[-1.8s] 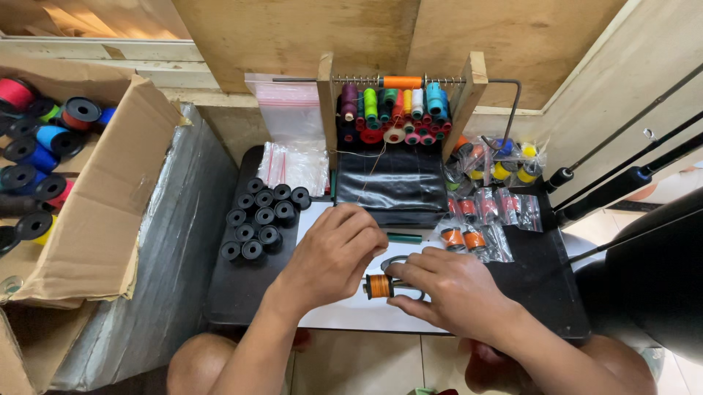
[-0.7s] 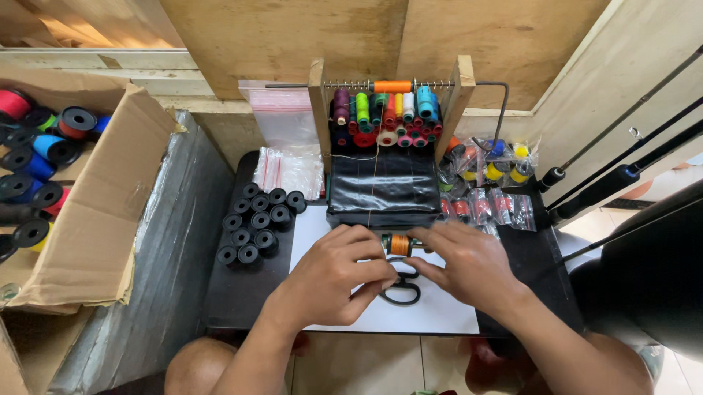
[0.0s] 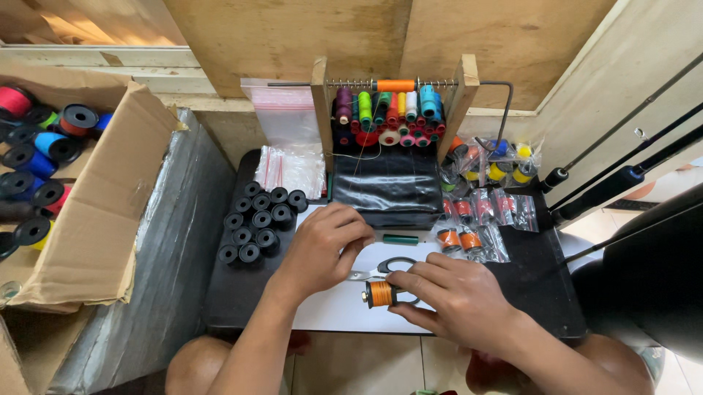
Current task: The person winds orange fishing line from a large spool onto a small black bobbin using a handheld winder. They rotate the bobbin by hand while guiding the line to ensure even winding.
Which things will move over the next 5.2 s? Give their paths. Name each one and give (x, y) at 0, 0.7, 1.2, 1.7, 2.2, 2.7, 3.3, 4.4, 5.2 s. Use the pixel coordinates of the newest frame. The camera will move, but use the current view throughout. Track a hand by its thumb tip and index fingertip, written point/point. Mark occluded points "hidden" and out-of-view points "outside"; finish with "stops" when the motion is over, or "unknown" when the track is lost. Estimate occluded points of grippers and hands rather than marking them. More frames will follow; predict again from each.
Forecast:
small black bobbin with orange line on a handheld winder: (380, 294) (399, 242) (376, 286) (379, 291) (408, 236) (377, 281) (409, 239) (393, 270) (381, 276)
strand of orange fishing line: (356, 170) (377, 188) (355, 174) (356, 170) (384, 188) (359, 174) (381, 185) (367, 175) (362, 174)
left hand: (365, 236)/(370, 243) (391, 279)/(391, 287) (374, 236)/(375, 247) (364, 234)/(365, 243) (391, 278)/(388, 289) (367, 243)/(374, 251) (384, 261)/(388, 268) (375, 243)/(376, 248) (371, 245)/(378, 253)
right hand: (390, 305)/(391, 279) (404, 254)/(414, 233) (385, 293)/(388, 272) (388, 299)/(391, 276) (417, 248)/(418, 227) (385, 287)/(389, 266) (416, 251)/(417, 228) (396, 285)/(407, 259) (388, 284)/(392, 263)

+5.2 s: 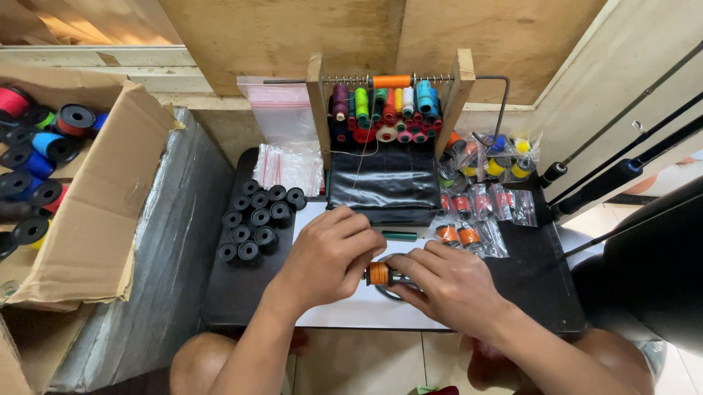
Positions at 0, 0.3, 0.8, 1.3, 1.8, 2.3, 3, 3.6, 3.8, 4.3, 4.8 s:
small black bobbin with orange line on a handheld winder: (379, 273) (382, 278) (409, 229) (384, 271) (390, 267) (403, 233) (377, 279) (409, 228) (400, 238) (379, 274) (394, 262)
strand of orange fishing line: (358, 171) (355, 170) (374, 184) (359, 175) (364, 172) (383, 184) (365, 172) (379, 183) (375, 183) (362, 175) (367, 177)
left hand: (369, 243)/(376, 251) (372, 234)/(372, 240) (389, 264)/(396, 269) (384, 249)/(388, 252) (376, 237)/(378, 244) (394, 271)/(391, 278) (373, 234)/(375, 241) (391, 265)/(392, 271) (393, 266)/(392, 275) (372, 242)/(381, 249) (368, 253)/(386, 247)
right hand: (387, 281)/(390, 260) (387, 291)/(395, 264) (414, 247)/(424, 218) (389, 279)/(398, 256) (395, 285)/(405, 254) (413, 244)/(414, 223) (385, 293)/(392, 266) (417, 241)/(419, 218) (410, 249)/(411, 228) (388, 285)/(391, 261) (397, 283)/(408, 251)

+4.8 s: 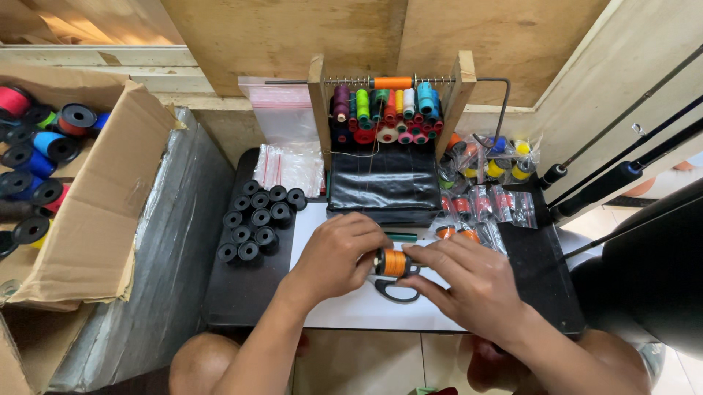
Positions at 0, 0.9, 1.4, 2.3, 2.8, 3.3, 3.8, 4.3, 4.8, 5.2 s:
small black bobbin with orange line on a handheld winder: (394, 262) (380, 274) (403, 251) (372, 286) (370, 301) (390, 290) (406, 238) (379, 290) (415, 236) (406, 232)
strand of orange fishing line: (368, 178) (359, 174) (370, 179) (365, 174) (349, 165) (360, 167) (383, 185) (363, 170) (379, 185) (376, 184)
left hand: (368, 253)/(386, 248) (373, 248)/(383, 252) (376, 254)/(379, 250) (374, 234)/(380, 245) (357, 216)/(359, 222) (370, 225)/(369, 229) (397, 269)/(391, 278) (377, 232)/(374, 238) (391, 265)/(394, 269) (397, 273)/(393, 280)
right hand: (398, 284)/(408, 251) (388, 285)/(392, 259) (409, 272)/(417, 239) (382, 296)/(387, 273) (381, 315)/(381, 287) (401, 307)/(401, 272) (411, 254)/(421, 228) (389, 303)/(390, 274) (423, 250)/(426, 225) (412, 250)/(421, 224)

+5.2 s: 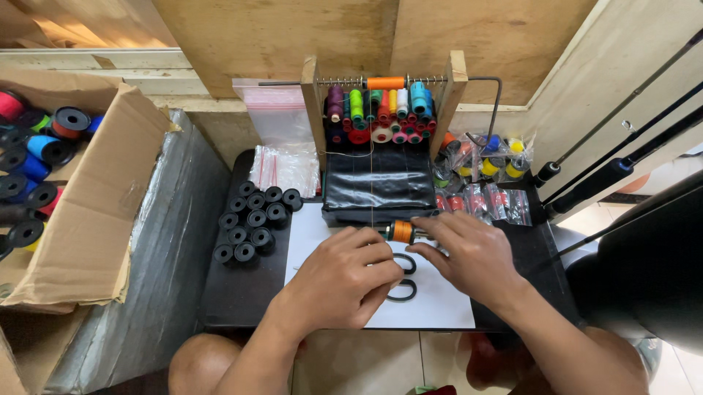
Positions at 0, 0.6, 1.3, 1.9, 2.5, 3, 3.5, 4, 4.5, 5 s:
small black bobbin with orange line on a handheld winder: (402, 232) (383, 293) (391, 251) (392, 268) (385, 268) (386, 277) (399, 238) (372, 286) (404, 239) (380, 272)
strand of orange fishing line: (371, 184) (353, 171) (368, 183) (356, 178) (369, 182) (367, 179) (377, 185) (360, 176) (372, 186) (364, 181)
left hand: (393, 272)/(389, 279) (369, 232)/(371, 237) (395, 265)/(395, 266) (375, 248)/(380, 248) (375, 255)/(382, 259) (377, 243)/(378, 248) (392, 272)/(387, 282) (374, 237)/(375, 246) (387, 269)/(391, 272) (375, 256)/(380, 259)
right hand: (408, 250)/(416, 223) (393, 307)/(396, 277) (394, 264)/(405, 243) (399, 285)/(407, 256) (389, 277)/(402, 257) (394, 296)/(401, 264) (410, 249)/(410, 230) (381, 299)/(387, 270) (410, 256)/(417, 225) (387, 280)/(401, 267)

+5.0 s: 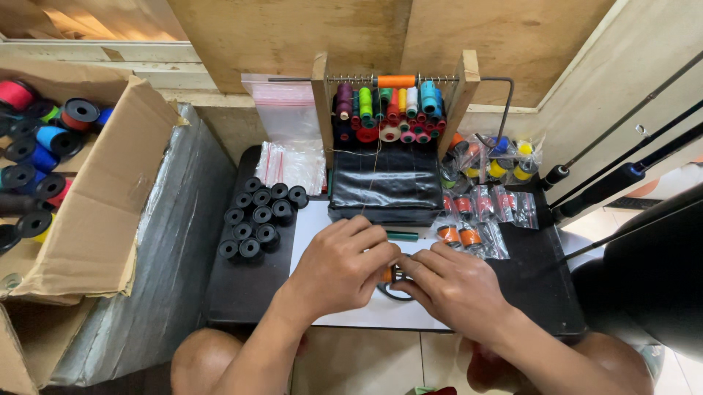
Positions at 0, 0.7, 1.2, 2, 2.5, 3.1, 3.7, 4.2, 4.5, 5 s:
small black bobbin with orange line on a handheld winder: (384, 272) (395, 268) (403, 254) (392, 273) (385, 285) (428, 220) (383, 274) (411, 245) (411, 231) (378, 285)
strand of orange fishing line: (371, 180) (372, 181) (380, 186) (377, 183) (373, 175) (383, 188) (362, 176) (379, 185) (379, 185) (359, 172)
left hand: (381, 256)/(386, 259) (372, 257)/(392, 254) (390, 266)/(377, 265) (393, 261)/(396, 268) (384, 237)/(390, 240) (391, 257)/(396, 262) (380, 249)/(390, 254) (386, 259)/(392, 259) (399, 268)/(397, 279) (374, 234)/(378, 243)
right hand: (391, 280)/(406, 267) (404, 286)/(414, 253) (412, 272)/(422, 250) (400, 273)/(416, 266) (397, 297)/(408, 283) (438, 236)/(440, 227) (398, 278)/(407, 272) (421, 260)/(426, 243) (424, 242)/(427, 233) (388, 296)/(406, 286)

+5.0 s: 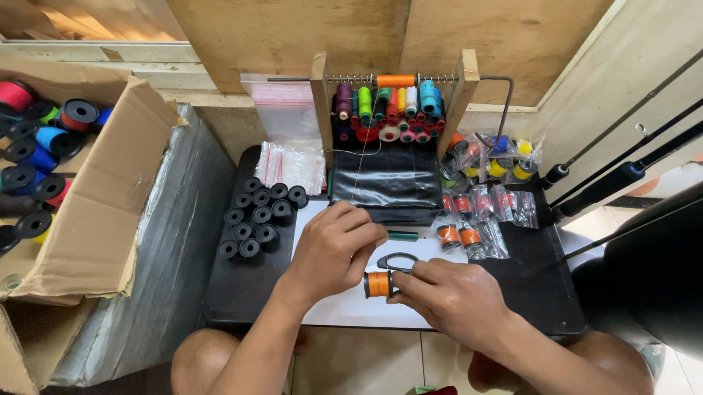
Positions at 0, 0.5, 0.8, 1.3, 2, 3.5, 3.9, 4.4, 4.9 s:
small black bobbin with orange line on a handheld winder: (378, 284) (414, 233) (397, 250) (399, 266) (394, 260) (392, 275) (415, 236) (391, 267) (409, 252)
strand of orange fishing line: (359, 171) (378, 183) (371, 181) (371, 180) (377, 182) (368, 176) (377, 185) (363, 175) (374, 181)
left hand: (374, 233)/(378, 242) (388, 266)/(396, 271) (389, 256)/(386, 270) (378, 249)/(383, 256) (386, 257)/(384, 266) (378, 239)/(381, 248) (399, 264)/(399, 267) (382, 247)/(382, 253) (381, 253)/(385, 252)
right hand: (389, 295)/(407, 285) (423, 250)/(434, 237) (413, 262)/(412, 250) (413, 278)/(413, 265) (404, 272)/(414, 259) (407, 287)/(412, 273) (424, 252)/(434, 239) (403, 281)/(414, 271) (421, 269)/(427, 252)

